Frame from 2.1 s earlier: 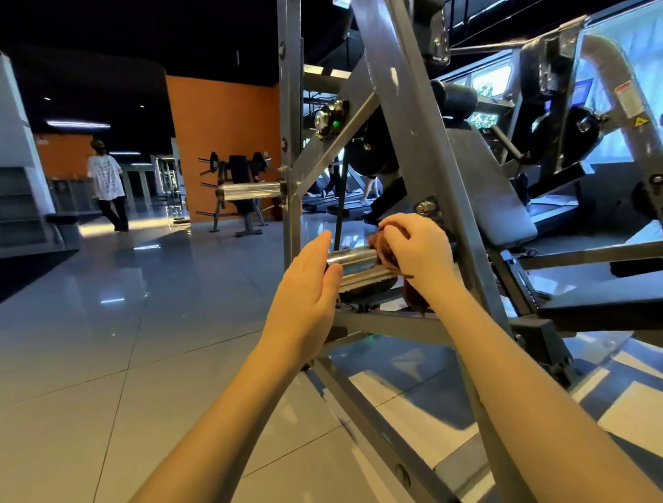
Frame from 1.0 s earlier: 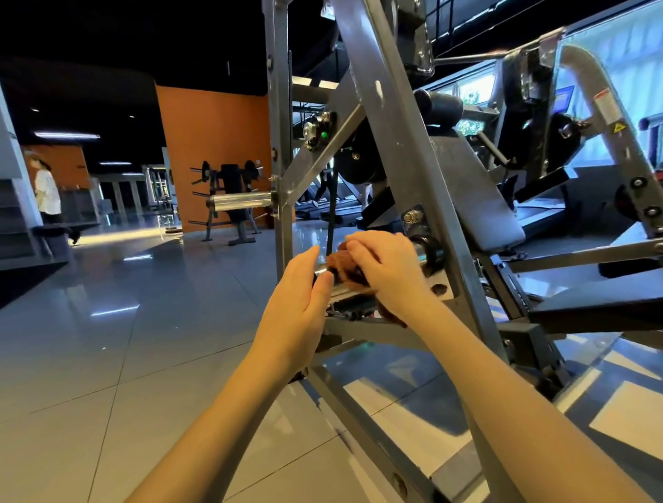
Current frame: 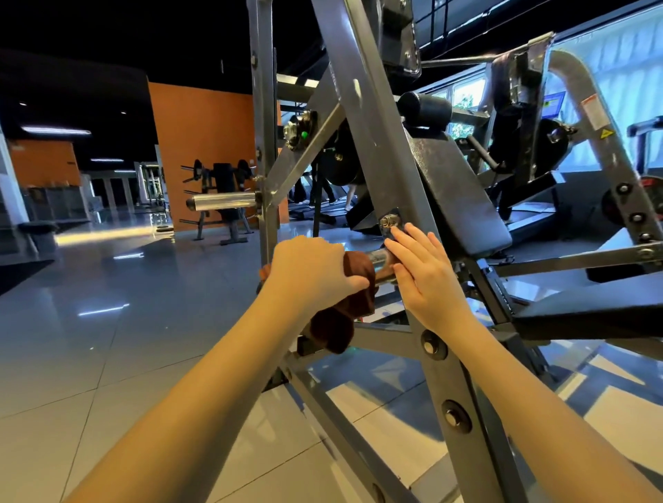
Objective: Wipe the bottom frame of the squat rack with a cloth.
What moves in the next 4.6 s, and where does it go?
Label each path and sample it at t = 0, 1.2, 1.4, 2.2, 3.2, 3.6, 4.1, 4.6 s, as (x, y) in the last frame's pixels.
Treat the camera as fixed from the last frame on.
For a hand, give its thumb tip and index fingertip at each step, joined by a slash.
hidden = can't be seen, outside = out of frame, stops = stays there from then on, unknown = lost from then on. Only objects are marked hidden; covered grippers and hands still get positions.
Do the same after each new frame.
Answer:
brown cloth: (345, 301) (388, 286) (387, 289) (355, 261) (428, 258) (446, 326) (459, 354) (472, 403)
left hand: (370, 272)/(335, 258) (409, 256)/(375, 254) (406, 258)/(375, 248) (336, 250)/(316, 265) (378, 272)/(381, 231) (404, 307)/(410, 263) (438, 331)/(426, 287) (441, 337)/(425, 295)
right hand: (397, 260)/(386, 240) (423, 252)/(417, 230) (424, 251)/(417, 229) (364, 245)/(358, 226) (428, 268)/(436, 239) (447, 338)/(453, 301) (457, 363)/(461, 326) (471, 418)/(471, 380)

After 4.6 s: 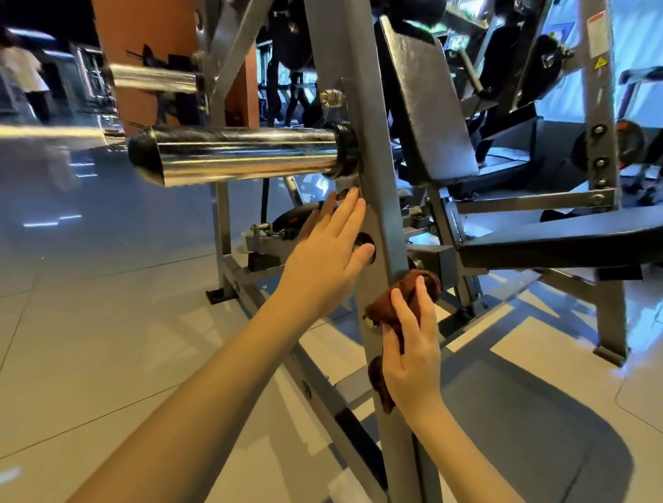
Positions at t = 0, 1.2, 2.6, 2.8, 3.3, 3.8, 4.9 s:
brown cloth: (392, 307) (401, 342) (419, 414) (422, 404) (415, 422) (419, 439) (418, 392)
left hand: (369, 238)/(361, 193) (398, 300)/(363, 233) (397, 346)/(372, 305) (408, 367)/(381, 321) (407, 409)/(378, 363) (407, 412)/(384, 372) (398, 375)/(386, 346)
right hand: (388, 321)/(395, 285) (407, 357)/(404, 320) (408, 436)/(428, 395) (412, 419)/(427, 376) (415, 434)/(419, 392) (421, 456)/(424, 410) (416, 403)/(415, 356)

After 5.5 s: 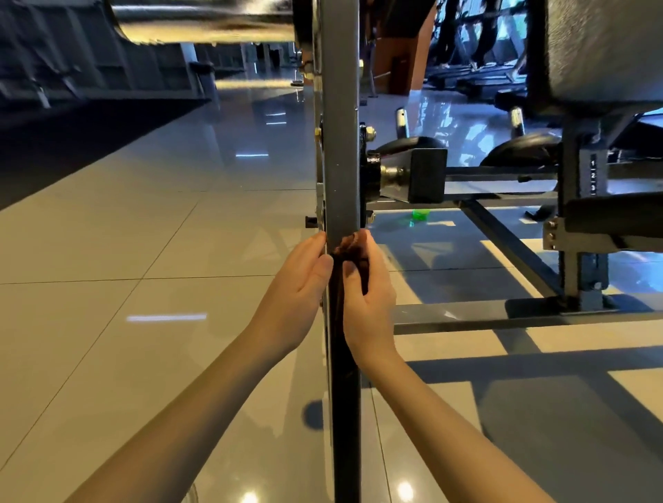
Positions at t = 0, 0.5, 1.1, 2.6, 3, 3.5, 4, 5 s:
brown cloth: (347, 259) (352, 276) (361, 284) (358, 291) (362, 303) (358, 338) (356, 360) (358, 364)
left hand: (334, 251)/(348, 230) (333, 244)/(335, 204) (338, 247)/(336, 208) (351, 290)/(328, 259) (362, 338)/(356, 303) (359, 345)/(344, 310) (362, 369)/(336, 329) (371, 404)/(338, 363)
right hand: (346, 264)/(358, 229) (352, 270)/(351, 249) (352, 288)/(354, 255) (354, 298)/(338, 283) (357, 308)/(343, 283) (359, 340)/(343, 335) (357, 359)/(340, 347) (362, 370)/(361, 339)

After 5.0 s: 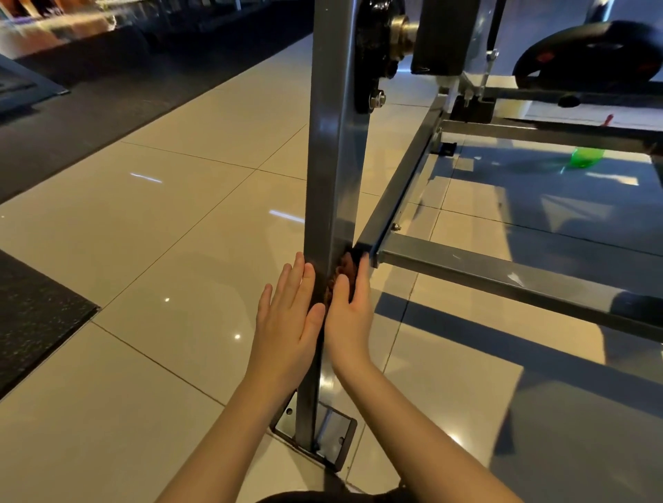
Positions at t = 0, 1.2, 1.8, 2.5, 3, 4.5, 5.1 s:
brown cloth: (345, 273) (338, 301) (346, 309) (352, 306) (354, 268) (349, 213) (361, 164)
left hand: (316, 300)/(310, 257) (331, 305)/(312, 265) (340, 305)/(311, 261) (346, 287)/(307, 248) (340, 267)/(309, 241) (310, 221)/(304, 197) (331, 136)/(316, 112)
right hand: (343, 277)/(361, 252) (329, 315)/(343, 289) (340, 306)/(346, 288) (342, 293)/(347, 279) (338, 252)/(348, 233) (330, 206)/(349, 178) (344, 159)/(353, 129)

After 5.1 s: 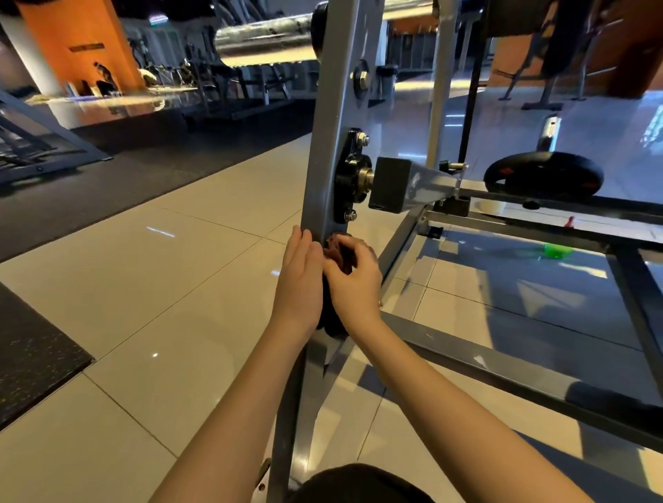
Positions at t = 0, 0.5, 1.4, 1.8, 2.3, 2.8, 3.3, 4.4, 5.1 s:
brown cloth: (338, 259) (416, 251) (417, 199) (422, 206) (412, 181) (422, 192) (417, 190) (418, 200) (382, 68)
left hand: (314, 242)/(306, 222) (338, 208)/(327, 181) (395, 195)/(375, 157) (408, 190)/(378, 148) (404, 177)/(380, 122) (414, 144)/(374, 105) (410, 152)/(380, 113) (413, 154)/(374, 116) (352, 72)/(330, 27)
right hand: (325, 255)/(333, 234) (416, 217)/(440, 188) (408, 146)/(394, 145) (401, 156)/(386, 159) (399, 152)/(384, 153) (404, 153)/(390, 146) (404, 154)/(392, 149) (412, 148)/(400, 150) (400, 24)/(392, 21)

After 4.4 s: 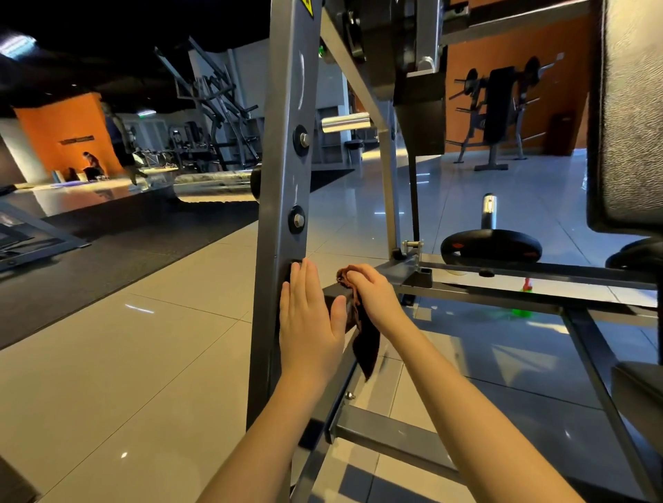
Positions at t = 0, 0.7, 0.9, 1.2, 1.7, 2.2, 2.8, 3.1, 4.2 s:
brown cloth: (359, 315) (312, 213) (289, 211) (300, 203) (297, 199) (298, 203) (294, 197) (301, 186) (301, 91)
left hand: (338, 294)/(307, 255) (280, 230)/(261, 193) (262, 202)/(250, 173) (268, 199)/(255, 168) (265, 200)/(255, 170) (264, 203)/(255, 171) (266, 192)/(254, 164) (272, 162)/(261, 145) (279, 122)/(263, 98)
right hand: (348, 270)/(339, 269) (321, 183)/(316, 178) (284, 203)/(305, 179) (297, 193)/(314, 172) (292, 176)/(305, 156) (294, 173)/(306, 159) (292, 188)/(306, 162) (301, 168)/(313, 149) (298, 63)/(314, 36)

